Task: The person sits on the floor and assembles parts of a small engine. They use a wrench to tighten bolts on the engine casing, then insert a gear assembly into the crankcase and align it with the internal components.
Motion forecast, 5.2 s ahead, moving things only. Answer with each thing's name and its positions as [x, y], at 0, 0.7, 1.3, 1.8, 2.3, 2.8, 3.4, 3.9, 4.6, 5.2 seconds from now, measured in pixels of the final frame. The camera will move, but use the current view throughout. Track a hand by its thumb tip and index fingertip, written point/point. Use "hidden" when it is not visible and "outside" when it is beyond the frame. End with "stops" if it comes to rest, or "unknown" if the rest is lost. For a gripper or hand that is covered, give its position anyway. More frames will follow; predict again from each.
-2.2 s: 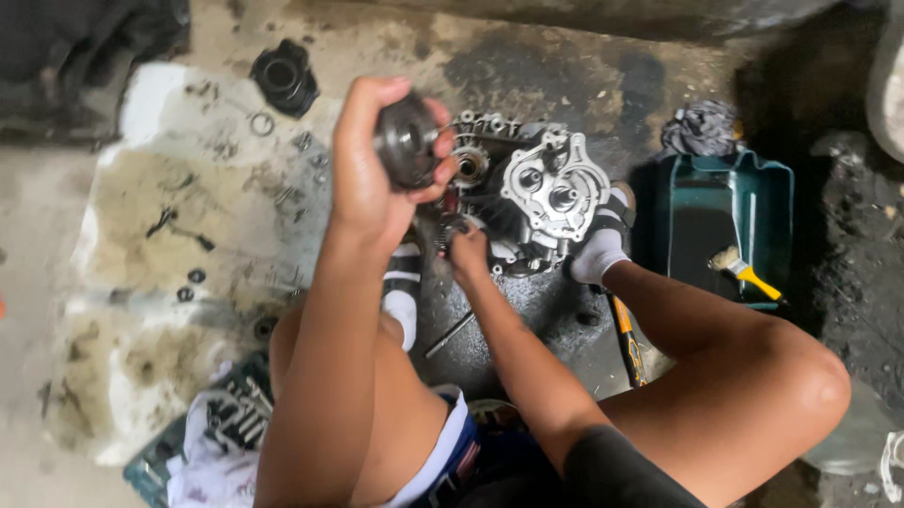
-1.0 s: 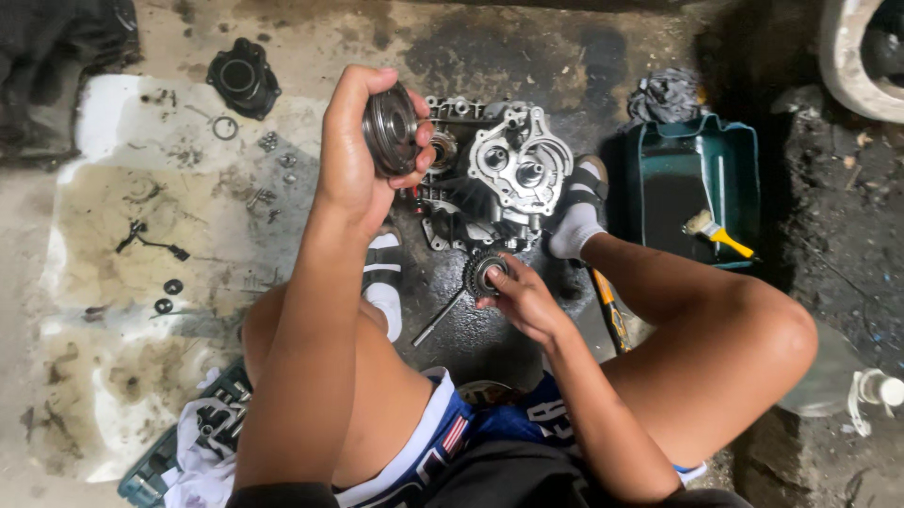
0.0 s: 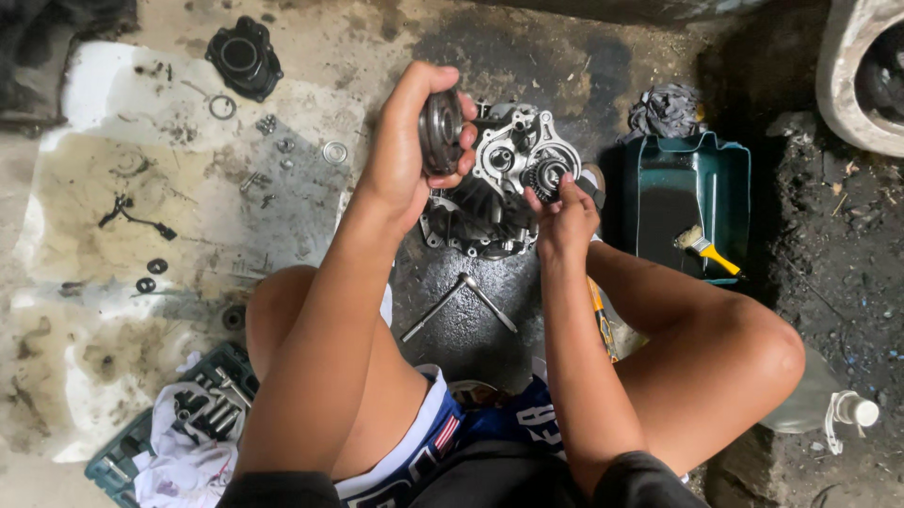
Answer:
round steel synchronizer hub: [441, 133] [460, 129] [454, 132] [462, 128] [462, 131] [463, 131] [446, 137] [486, 150] [504, 173] [503, 166]
toothed steel helical gear: [551, 175] [556, 177] [555, 181] [557, 181] [558, 168] [554, 176] [543, 186] [539, 183] [564, 213] [547, 225]
left hand: [443, 69]/[465, 113] [465, 66]/[481, 108] [460, 71]/[475, 112] [467, 68]/[484, 109] [467, 69]/[484, 112] [471, 71]/[485, 112] [448, 80]/[469, 119] [496, 100]/[506, 137] [515, 141]/[522, 174] [511, 133]/[526, 172]
right hand: [571, 175]/[565, 180] [574, 178]/[567, 181] [573, 177]/[567, 183] [569, 180]/[569, 182] [568, 160]/[587, 161] [563, 172]/[581, 173] [551, 188]/[561, 179] [546, 183]/[555, 178] [579, 216]/[569, 210] [562, 225]/[551, 219]

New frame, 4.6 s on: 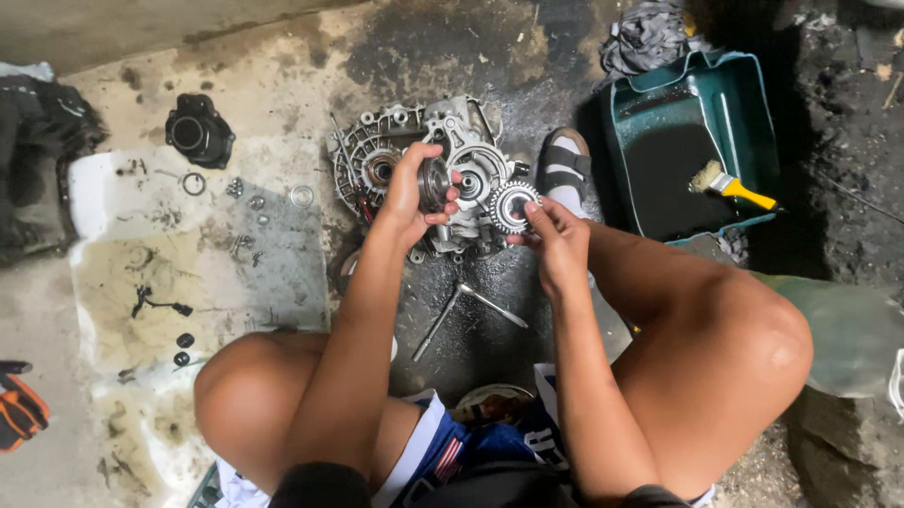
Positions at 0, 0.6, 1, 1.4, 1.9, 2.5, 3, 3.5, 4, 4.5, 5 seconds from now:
round steel synchronizer hub: [432, 185] [426, 179] [427, 180] [432, 175] [437, 180] [449, 270] [299, 233] [232, 153] [247, 147] [278, 152] [317, 158]
toothed steel helical gear: [514, 206] [500, 223] [557, 166] [550, 159] [542, 161] [487, 256] [336, 207] [253, 123] [260, 115] [297, 123] [347, 132]
left hand: [432, 148]/[453, 179] [422, 143]/[454, 177] [423, 146]/[442, 167] [436, 140]/[449, 161] [446, 146]/[459, 173] [443, 213]/[488, 244] [281, 169]/[354, 162] [186, 82]/[247, 72] [194, 71]/[259, 75] [249, 84]/[309, 99] [296, 92]/[355, 93]
right hand: [530, 205]/[521, 200] [515, 220]/[505, 215] [571, 164]/[559, 168] [562, 151]/[549, 149] [556, 159]/[548, 161] [503, 242]/[498, 224] [452, 86]/[478, 71] [467, 128]/[496, 120] [466, 112]/[470, 77] [478, 107]/[492, 128] [472, 125]/[481, 151]

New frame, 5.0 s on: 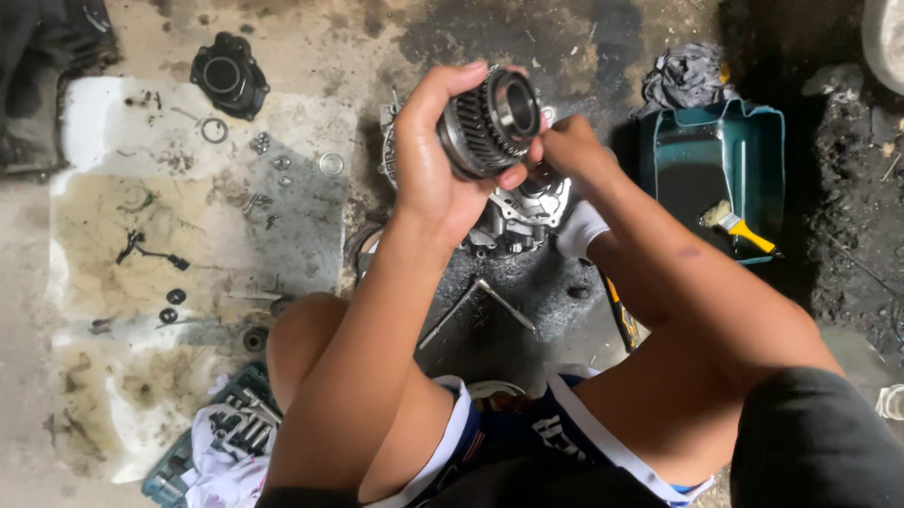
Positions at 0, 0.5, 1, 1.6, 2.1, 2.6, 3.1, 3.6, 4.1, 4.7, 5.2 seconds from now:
round steel synchronizer hub: [459, 137] [473, 165] [468, 175] [468, 186] [459, 200] [458, 200] [473, 205] [472, 202] [479, 201] [517, 223] [523, 216]
toothed steel helical gear: [499, 117] [510, 148] [504, 167] [504, 173] [488, 183] [492, 185] [507, 192] [510, 188] [513, 189] [552, 218] [559, 212]
left hand: [466, 67]/[515, 80] [482, 103]/[533, 118] [477, 131]/[521, 133] [480, 135]/[525, 146] [462, 145]/[509, 150] [463, 145]/[513, 149] [484, 154]/[529, 158] [481, 149]/[530, 149] [491, 151]/[526, 159] [537, 178]/[554, 195] [531, 166]/[562, 173]
right hand: [533, 129]/[534, 156] [530, 116]/[530, 131] [523, 134]/[532, 154] [520, 122]/[541, 133] [514, 130]/[537, 131] [521, 131]/[546, 143] [522, 120]/[540, 135] [526, 131]/[553, 133] [533, 135]/[557, 152] [545, 261]/[561, 175] [546, 267]/[572, 169]

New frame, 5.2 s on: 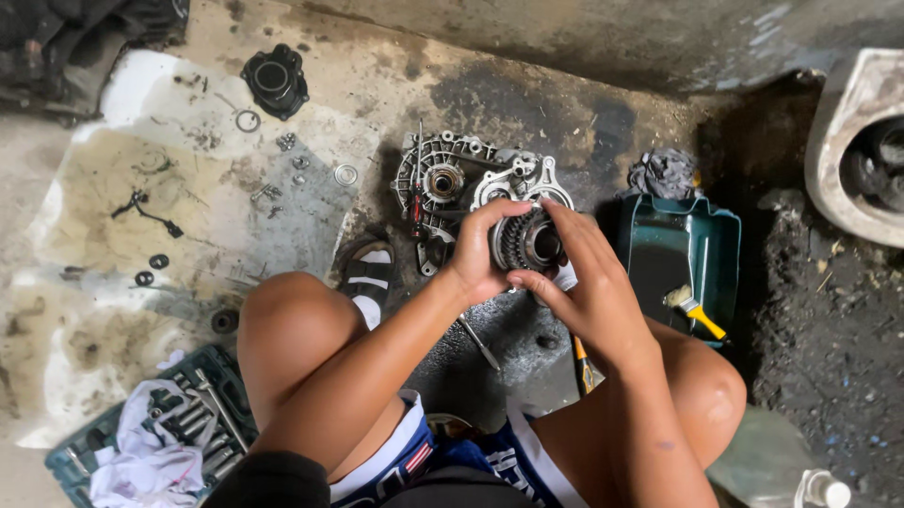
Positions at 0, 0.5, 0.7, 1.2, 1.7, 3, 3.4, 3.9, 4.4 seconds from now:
round steel synchronizer hub: [503, 243] [505, 238] [504, 238] [499, 242] [504, 237] [479, 209] stops
toothed steel helical gear: [534, 241] [537, 233] [536, 235] [530, 243] [537, 239] [560, 218] [534, 220] stops
left hand: [518, 201]/[542, 214] [517, 196]/[556, 203] [519, 196]/[556, 203] [510, 204]/[552, 213] [514, 198]/[554, 210] [481, 177]/[489, 196] stops
right hand: [514, 283]/[549, 203] [535, 263]/[562, 206] [537, 264]/[561, 215] [565, 244]/[557, 211] [529, 273]/[569, 213] [549, 248]/[565, 193] [524, 248]/[541, 198] [530, 246]/[546, 205] [527, 244]/[549, 211]

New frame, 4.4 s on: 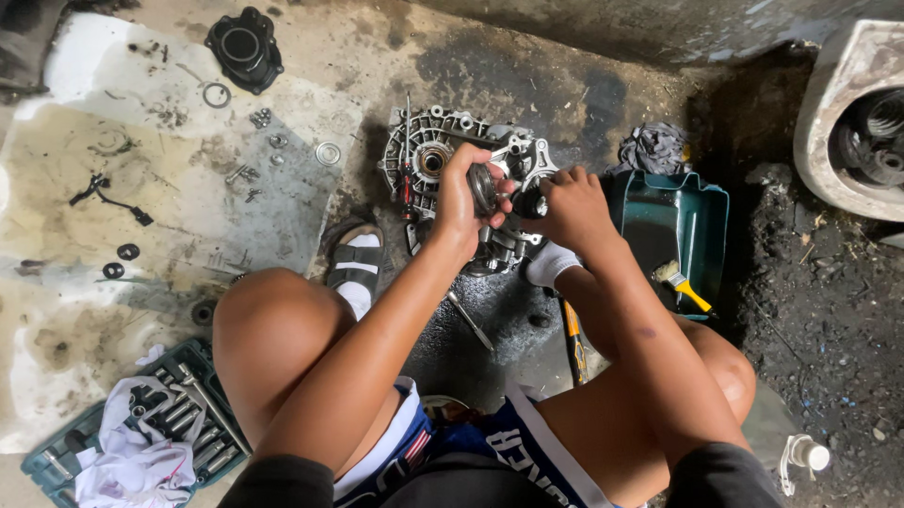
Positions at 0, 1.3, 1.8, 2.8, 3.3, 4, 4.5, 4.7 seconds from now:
round steel synchronizer hub: [482, 190] hidden hidden hidden hidden hidden [527, 220] [538, 226]
toothed steel helical gear: [533, 202] [528, 204] [513, 205] [529, 202] stops
left hand: [482, 153]/[493, 175] [544, 160]/[539, 173] [546, 164]/[538, 178] [555, 161]/[538, 178] [540, 163]/[534, 175] [519, 183]/[513, 189] [536, 172]/[557, 213] [539, 176]/[567, 219]
right hand: [523, 225]/[546, 190] [522, 236]/[542, 192] [511, 223]/[529, 212] [547, 219]/[548, 182] [562, 182]/[556, 189] [549, 198]/[549, 201] [577, 225]/[575, 204] [583, 227]/[579, 202]

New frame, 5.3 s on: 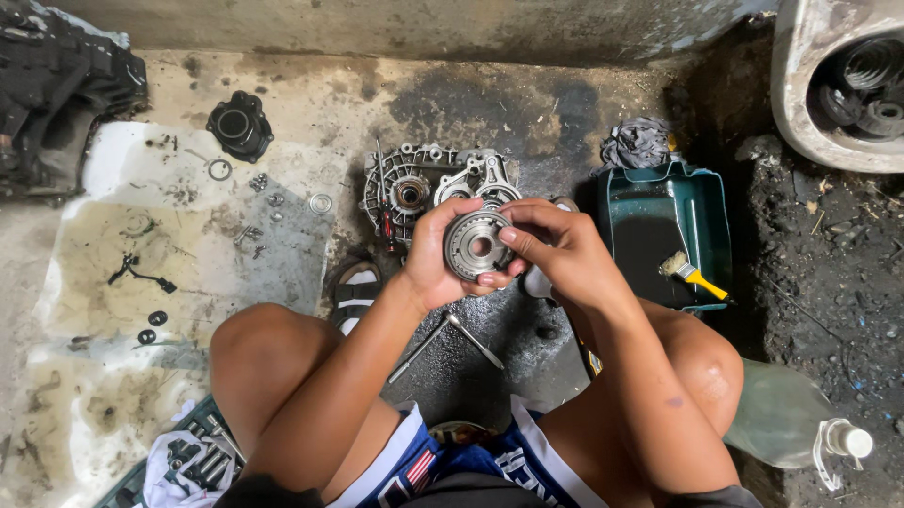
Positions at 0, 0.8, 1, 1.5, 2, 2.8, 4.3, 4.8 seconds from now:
round steel synchronizer hub: [479, 246] [497, 219] [536, 189] [547, 184] [572, 184] [548, 221] [494, 219] [498, 220]
left hand: [473, 199]/[505, 233] [456, 169]/[523, 222] [460, 171]/[476, 188] [472, 194]/[471, 194] [503, 178]/[493, 199] [487, 187]/[489, 201] [494, 200]/[487, 192] [484, 207]/[482, 182]
right hand: [506, 238]/[499, 223] [524, 211]/[512, 211] [561, 189]/[549, 192] [567, 184]/[559, 186] [596, 186]/[584, 188] [569, 217]/[562, 218] [509, 226]/[502, 230] [510, 223]/[509, 229]

